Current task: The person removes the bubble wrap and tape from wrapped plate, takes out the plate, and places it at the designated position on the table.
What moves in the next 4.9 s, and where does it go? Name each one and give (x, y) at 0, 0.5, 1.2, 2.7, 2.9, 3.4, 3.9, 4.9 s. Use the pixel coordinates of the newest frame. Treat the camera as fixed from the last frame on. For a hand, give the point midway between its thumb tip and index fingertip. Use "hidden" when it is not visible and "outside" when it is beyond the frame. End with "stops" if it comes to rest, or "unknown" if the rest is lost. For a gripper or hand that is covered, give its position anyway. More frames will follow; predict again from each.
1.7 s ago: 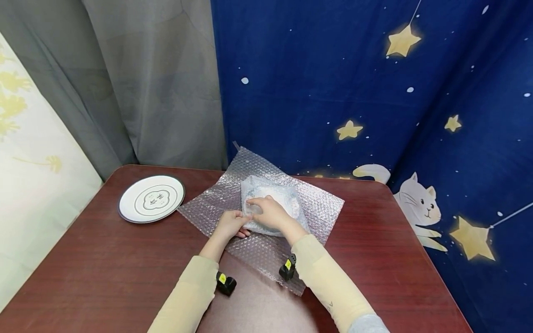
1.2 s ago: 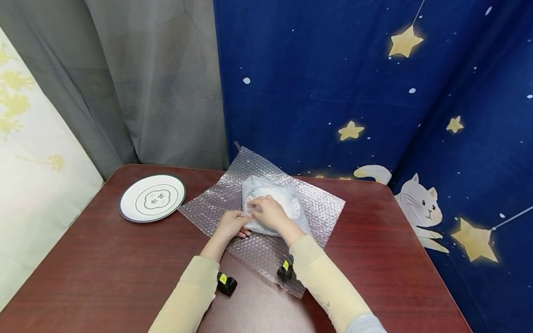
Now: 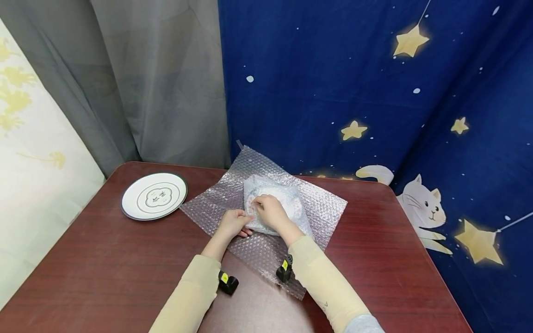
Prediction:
right hand: (249, 205) (250, 203) (251, 202) (260, 210) (262, 212) (268, 214) (278, 213) (290, 213)

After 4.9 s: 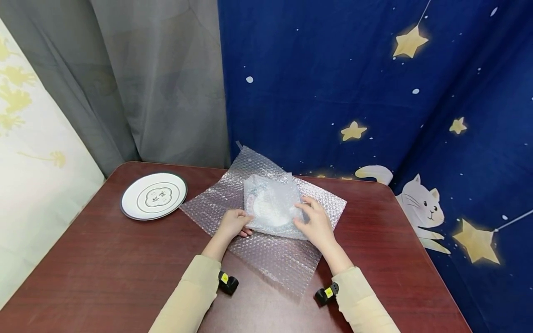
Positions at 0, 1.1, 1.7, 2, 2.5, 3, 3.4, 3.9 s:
left hand: (246, 220) (247, 220) (247, 220) (246, 221) (246, 221) (246, 217) (244, 209) (247, 212)
right hand: (290, 212) (312, 206) (315, 204) (317, 205) stops

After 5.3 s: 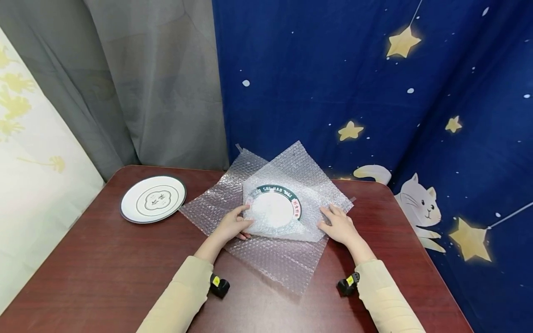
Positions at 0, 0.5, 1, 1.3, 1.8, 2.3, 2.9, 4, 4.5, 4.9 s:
left hand: (247, 214) (247, 217) (249, 226) (247, 225) (245, 232) (247, 237) (250, 243) (247, 244) (241, 241) (233, 238)

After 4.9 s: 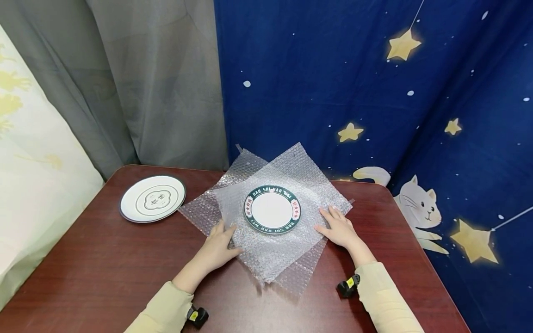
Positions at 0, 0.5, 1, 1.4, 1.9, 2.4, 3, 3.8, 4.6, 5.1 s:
left hand: (233, 238) (226, 237) (223, 236) (224, 237) (235, 229) (239, 221) (243, 219) (248, 218) (246, 217) (242, 216)

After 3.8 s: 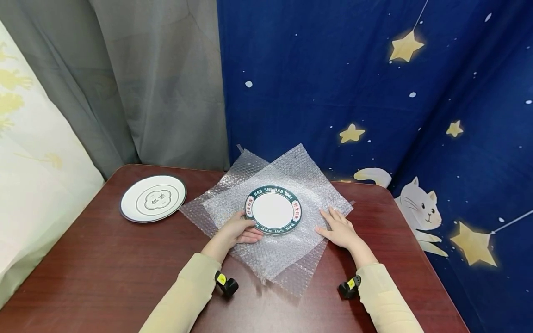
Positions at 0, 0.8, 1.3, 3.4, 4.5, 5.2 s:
white plate with green lettered rim: (273, 210) (272, 211) (269, 210) (222, 197) (188, 189) (165, 188)
left hand: (249, 218) (246, 218) (243, 217) (192, 208) (162, 205) (142, 205)

